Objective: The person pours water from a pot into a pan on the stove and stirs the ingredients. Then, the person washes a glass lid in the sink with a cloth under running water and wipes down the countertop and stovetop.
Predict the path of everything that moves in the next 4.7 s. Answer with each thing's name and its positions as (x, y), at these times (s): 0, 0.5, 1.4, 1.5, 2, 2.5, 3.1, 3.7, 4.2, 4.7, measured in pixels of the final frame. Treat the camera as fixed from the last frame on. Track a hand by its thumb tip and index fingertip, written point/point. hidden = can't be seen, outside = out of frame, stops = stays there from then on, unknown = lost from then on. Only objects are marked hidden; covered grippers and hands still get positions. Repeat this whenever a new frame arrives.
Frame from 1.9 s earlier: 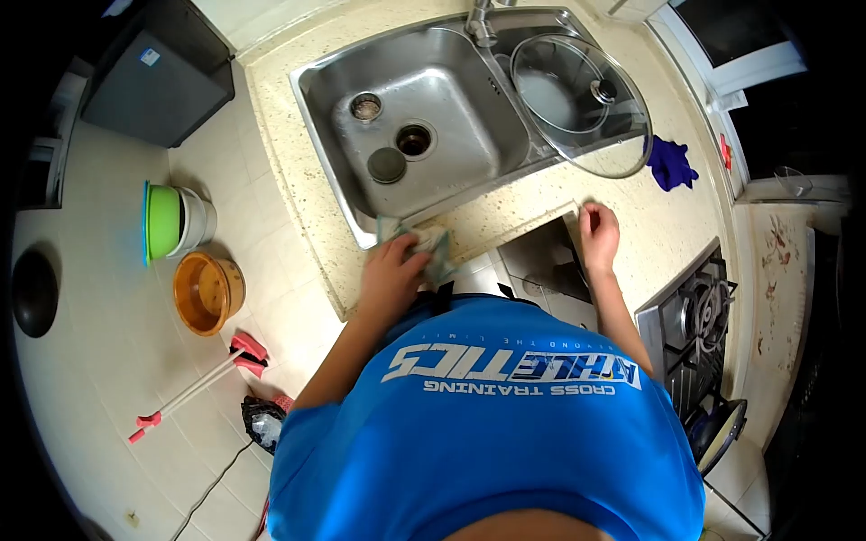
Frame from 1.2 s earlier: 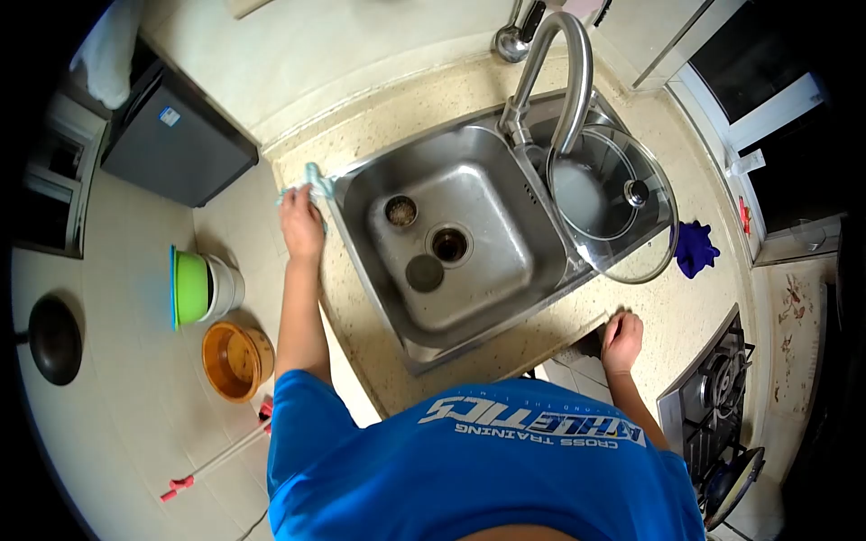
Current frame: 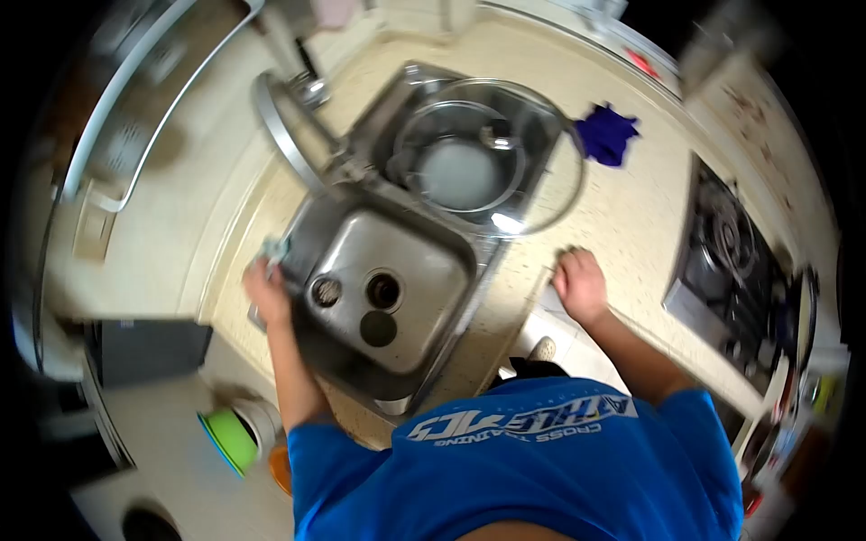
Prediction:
white and teal dishcloth: (275, 253) (522, 272) (641, 282) (642, 282) (640, 282) (632, 280) (627, 280) (629, 287) (596, 300) (455, 319)
large glass lid with knob: (492, 156) (492, 156) (492, 156) (492, 156) (492, 156) (491, 154) (534, 185) (406, 374) (371, 413) (353, 363)
left hand: (275, 265)/(265, 258) (515, 295)/(513, 269) (566, 285)/(564, 254) (561, 283)/(561, 256) (559, 267)/(553, 254) (516, 131)/(491, 118) (504, 163)/(493, 156) (427, 384)/(445, 363) (365, 428)/(373, 417) (307, 404)/(326, 365)
right hand: (561, 269)/(562, 261) (570, 271)/(572, 266) (648, 304)/(654, 292) (648, 305)/(655, 293) (645, 305)/(651, 291) (638, 304)/(648, 288) (637, 301)/(646, 288) (641, 304)/(645, 291) (604, 287)/(577, 292) (456, 328)/(447, 317)

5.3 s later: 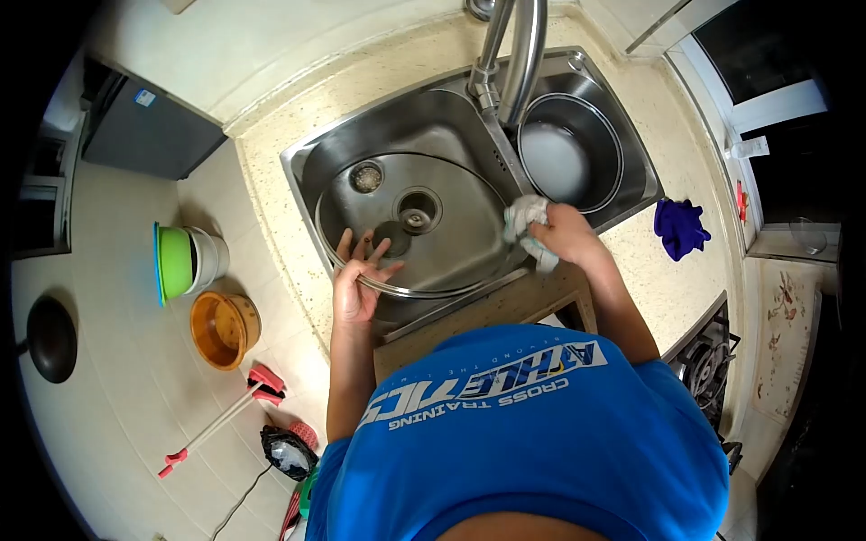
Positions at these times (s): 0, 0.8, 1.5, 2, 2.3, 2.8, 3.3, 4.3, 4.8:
white and teal dishcloth: (530, 227) (480, 132) (437, 206) (447, 162) (359, 236) (455, 174) (335, 209) (398, 152) (393, 256)
left hand: (362, 262)/(354, 228) (373, 265)/(360, 235) (375, 267)/(358, 235) (357, 248)/(359, 234) (347, 249)/(365, 236) (347, 247)/(353, 234) (325, 257)/(362, 232) stops
right hand: (535, 229)/(536, 216) (490, 105)/(499, 116) (453, 210)/(448, 198) (448, 190)/(450, 173) (379, 262)/(365, 242) (462, 198)/(459, 181) (343, 237)/(337, 222) (389, 170)/(392, 150) (422, 284)/(411, 275)

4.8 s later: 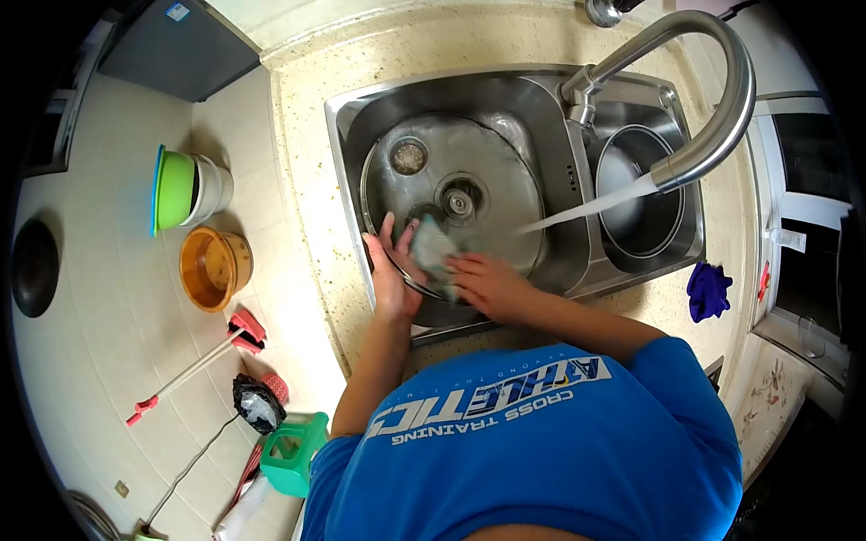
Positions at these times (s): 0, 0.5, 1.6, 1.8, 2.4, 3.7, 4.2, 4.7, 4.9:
white and teal dishcloth: (436, 253) (465, 134) (528, 249) (552, 250) (573, 251) (526, 260) (456, 212) (421, 123) (475, 116)
large glass lid with knob: (455, 207) (455, 204) (463, 221) (481, 218) (500, 208) (513, 213) (486, 208) (486, 200) (485, 200)
left hand: (363, 239)/(395, 214) (368, 232)/(395, 215) (435, 261)/(395, 200) (429, 279)/(403, 195) (446, 184)/(476, 151) (467, 213)/(468, 184) (467, 271)/(434, 204) (474, 272)/(442, 199) (467, 268)/(430, 193)
right hand: (462, 293)/(450, 278) (452, 155)/(452, 140) (535, 235)/(527, 233) (568, 230)/(556, 225) (591, 232)/(577, 227) (540, 281)/(543, 257) (475, 243)/(468, 217) (431, 143)/(422, 122) (473, 131)/(468, 119)

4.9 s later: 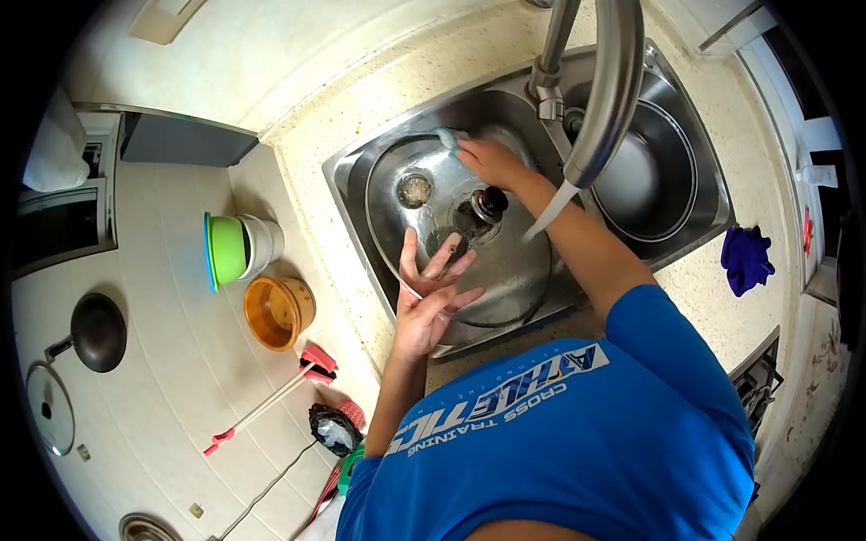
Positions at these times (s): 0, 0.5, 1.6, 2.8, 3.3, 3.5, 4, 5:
white and teal dishcloth: (453, 141) (472, 148) (493, 256) (539, 197) (539, 197) (525, 178) (520, 207) (528, 203)
large glass lid with knob: (460, 227) (471, 234) (473, 249) (478, 248) (470, 247) (472, 248) (431, 270) (432, 291)
left hand: (453, 293)/(411, 232) (443, 288)/(407, 232) (385, 278)/(412, 244) (399, 271)/(411, 248) (399, 272)/(408, 247) (410, 272)/(414, 242) (347, 336)/(345, 284) (338, 299)/(359, 317)
right hand: (454, 156)/(449, 145) (484, 161)/(484, 155) (504, 292)/(487, 270) (528, 111)/(547, 128) (540, 124)/(558, 142) (528, 198)/(528, 196) (534, 187)/(520, 198) (535, 218)/(532, 237)

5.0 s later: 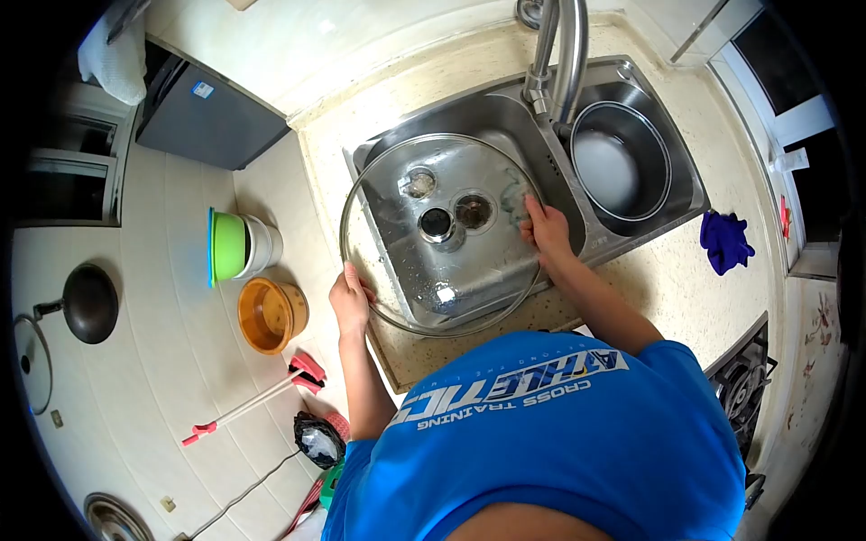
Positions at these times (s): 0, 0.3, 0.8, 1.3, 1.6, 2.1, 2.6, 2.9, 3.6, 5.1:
white and teal dishcloth: (513, 200) (513, 200) (513, 200) (513, 200) (513, 200) (513, 200) (513, 200) (513, 200) (519, 243) (451, 243)
large glass lid with knob: (442, 234) (430, 233) (418, 227) (405, 229) (443, 220) (602, 220) (636, 178) (631, 166) (621, 162) (621, 162)
left hand: (348, 262)/(364, 285) (335, 254)/(341, 274) (317, 245)/(328, 262) (303, 245)/(316, 257) (330, 239)/(342, 252) (505, 229)/(507, 239) (560, 180)/(562, 192) (555, 178)/(554, 188) (524, 266)/(523, 253) (451, 190)/(464, 195)
right hand: (529, 194)/(526, 214) (518, 204)/(516, 224) (512, 207)/(504, 227) (486, 238)/(485, 252) (534, 242)/(535, 253) (687, 224)/(680, 247) (698, 172)/(695, 197) (689, 159)/(691, 186) (576, 235)/(574, 226) (436, 258)/(441, 234)

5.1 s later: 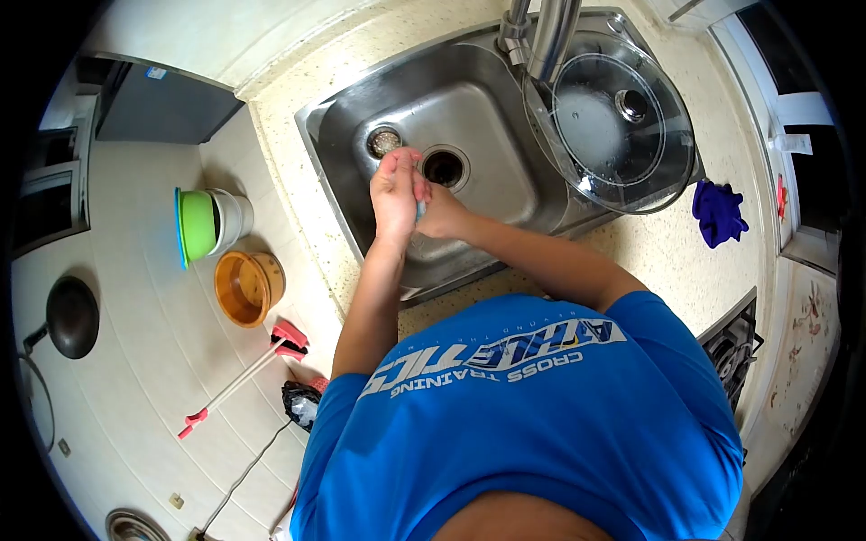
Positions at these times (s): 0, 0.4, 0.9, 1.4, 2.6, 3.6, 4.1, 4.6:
white and teal dishcloth: (419, 206) (412, 223) (413, 257) (412, 235) (432, 216) (408, 60) (446, 216) (542, 237)
left hand: (412, 155)/(427, 160) (397, 180)/(410, 185) (413, 222)/(440, 195) (405, 170)/(420, 178) (427, 223)/(413, 213) (401, 49)/(403, 42) (479, 253)/(485, 235) (574, 303)/(579, 288)
right hand: (402, 227)/(406, 200) (409, 254)/(403, 242) (406, 265)/(409, 275) (398, 243)/(404, 230) (474, 248)/(495, 241) (476, 236)/(493, 240) (538, 234)/(538, 230) (618, 399)/(615, 397)

